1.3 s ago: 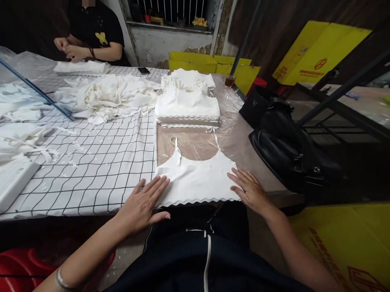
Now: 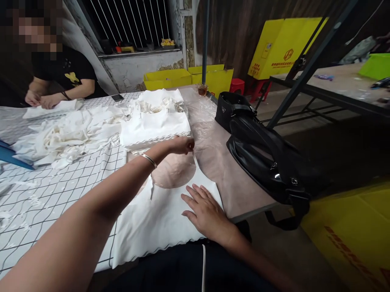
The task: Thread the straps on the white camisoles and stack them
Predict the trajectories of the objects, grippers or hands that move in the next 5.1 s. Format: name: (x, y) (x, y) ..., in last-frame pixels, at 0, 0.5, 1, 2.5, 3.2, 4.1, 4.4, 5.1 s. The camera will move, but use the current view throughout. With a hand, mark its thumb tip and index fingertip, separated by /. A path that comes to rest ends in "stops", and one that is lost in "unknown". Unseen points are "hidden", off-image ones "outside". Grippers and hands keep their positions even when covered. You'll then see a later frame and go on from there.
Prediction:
white camisole: (168, 217) (170, 213) (175, 215) (174, 216) (176, 218) (171, 217) (171, 219) (182, 215)
left hand: (190, 150)/(191, 150) (200, 170)/(205, 165) (201, 169)/(202, 169) (186, 196)/(187, 190) (191, 198)/(189, 198) (204, 239)/(205, 212) (172, 235)/(176, 216) (136, 231)/(132, 239)
right hand: (183, 213)/(179, 198) (207, 176)/(204, 176) (214, 217)/(213, 219) (188, 184)/(193, 180) (193, 190)/(195, 192) (191, 161)/(194, 157) (201, 159)/(209, 160) (228, 211)/(238, 217)

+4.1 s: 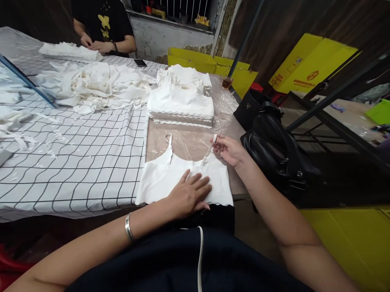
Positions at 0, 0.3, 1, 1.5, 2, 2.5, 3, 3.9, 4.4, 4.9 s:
white camisole: (185, 182) (190, 181) (197, 186) (199, 190) (199, 208) (191, 23) (181, 89) (183, 98) (174, 92) (174, 92)
white camisole: hidden hidden hidden hidden hidden hidden hidden hidden (108, 94) (102, 58)
left hand: (209, 204)/(213, 185) (187, 193)/(190, 181) (153, 184)/(147, 190) (155, 184)/(153, 189) (144, 177)/(137, 175) (136, 16)/(134, 1) (153, 102)/(152, 97) (170, 94)/(167, 91) (116, 104)/(116, 101) (93, 15)/(84, 18)
right hand: (213, 140)/(215, 138) (221, 142)/(227, 145) (233, 189)/(240, 196) (235, 190)/(241, 196) (247, 181)/(246, 174) (236, 50)/(241, 41) (208, 108)/(212, 105) (200, 101)/(204, 98) unknown

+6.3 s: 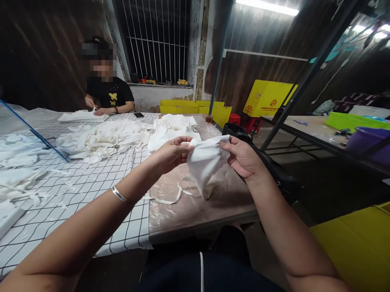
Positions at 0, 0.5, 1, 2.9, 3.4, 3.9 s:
white camisole: (206, 162) (207, 167) (209, 165) (211, 159) (191, 99) (193, 197)
left hand: (196, 150)/(193, 142) (217, 142)/(226, 132) (173, 169)/(165, 171) (155, 163)/(155, 165) (141, 94)/(137, 95) unknown
right hand: (219, 143)/(219, 139) (204, 143)/(207, 145) (241, 134)/(245, 136) (250, 133)/(249, 128) (233, 98)/(235, 95) (233, 203)/(229, 204)

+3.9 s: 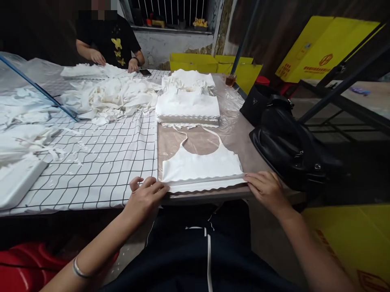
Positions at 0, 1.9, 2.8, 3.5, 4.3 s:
white camisole: (202, 169) (207, 175) (202, 181) stops
right hand: (247, 180)/(242, 181) (181, 100)/(182, 101) (211, 171)/(208, 165) (197, 137)/(204, 139) (183, 164)/(187, 165)

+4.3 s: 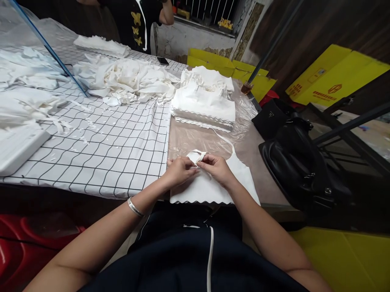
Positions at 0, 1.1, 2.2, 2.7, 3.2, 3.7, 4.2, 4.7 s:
white camisole: (212, 182) (211, 183) (212, 180) (208, 180) (208, 180) (202, 178) (207, 181) (217, 179)
left hand: (197, 170)/(196, 171) (197, 180)/(199, 169) (199, 212)/(205, 187) (196, 198)/(199, 181) (183, 161)/(184, 148) (228, 146)/(228, 147) (228, 129)/(227, 127) (255, 167)/(262, 163)
right hand: (196, 163)/(198, 164) (201, 154)/(205, 149) (196, 126)/(197, 124) (190, 131)/(196, 128) (239, 175)/(237, 175) (230, 184)/(229, 176) (231, 182)/(228, 175) (266, 178)/(250, 178)

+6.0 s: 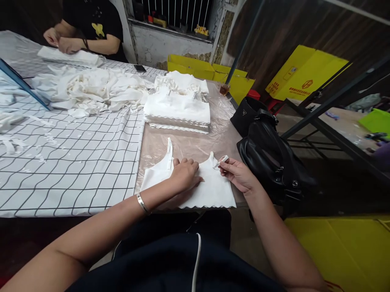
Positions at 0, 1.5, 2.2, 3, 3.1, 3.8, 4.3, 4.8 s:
white camisole: (189, 185) (187, 187) (188, 184) (194, 191) (192, 191) (181, 87) (180, 111) (179, 109)
left hand: (201, 178)/(195, 173) (204, 177)/(200, 179) (210, 225)/(216, 198) (153, 181)/(143, 181) (148, 179)/(139, 171) (149, 83)/(148, 79) (153, 105)/(148, 100) (157, 99)/(151, 100)
right hand: (219, 163)/(219, 164) (206, 172)/(209, 175) (213, 139)/(215, 137) (234, 181)/(239, 183) (236, 173)/(240, 173) (209, 94)/(214, 92) (206, 115)/(209, 112) (204, 107)/(208, 102)

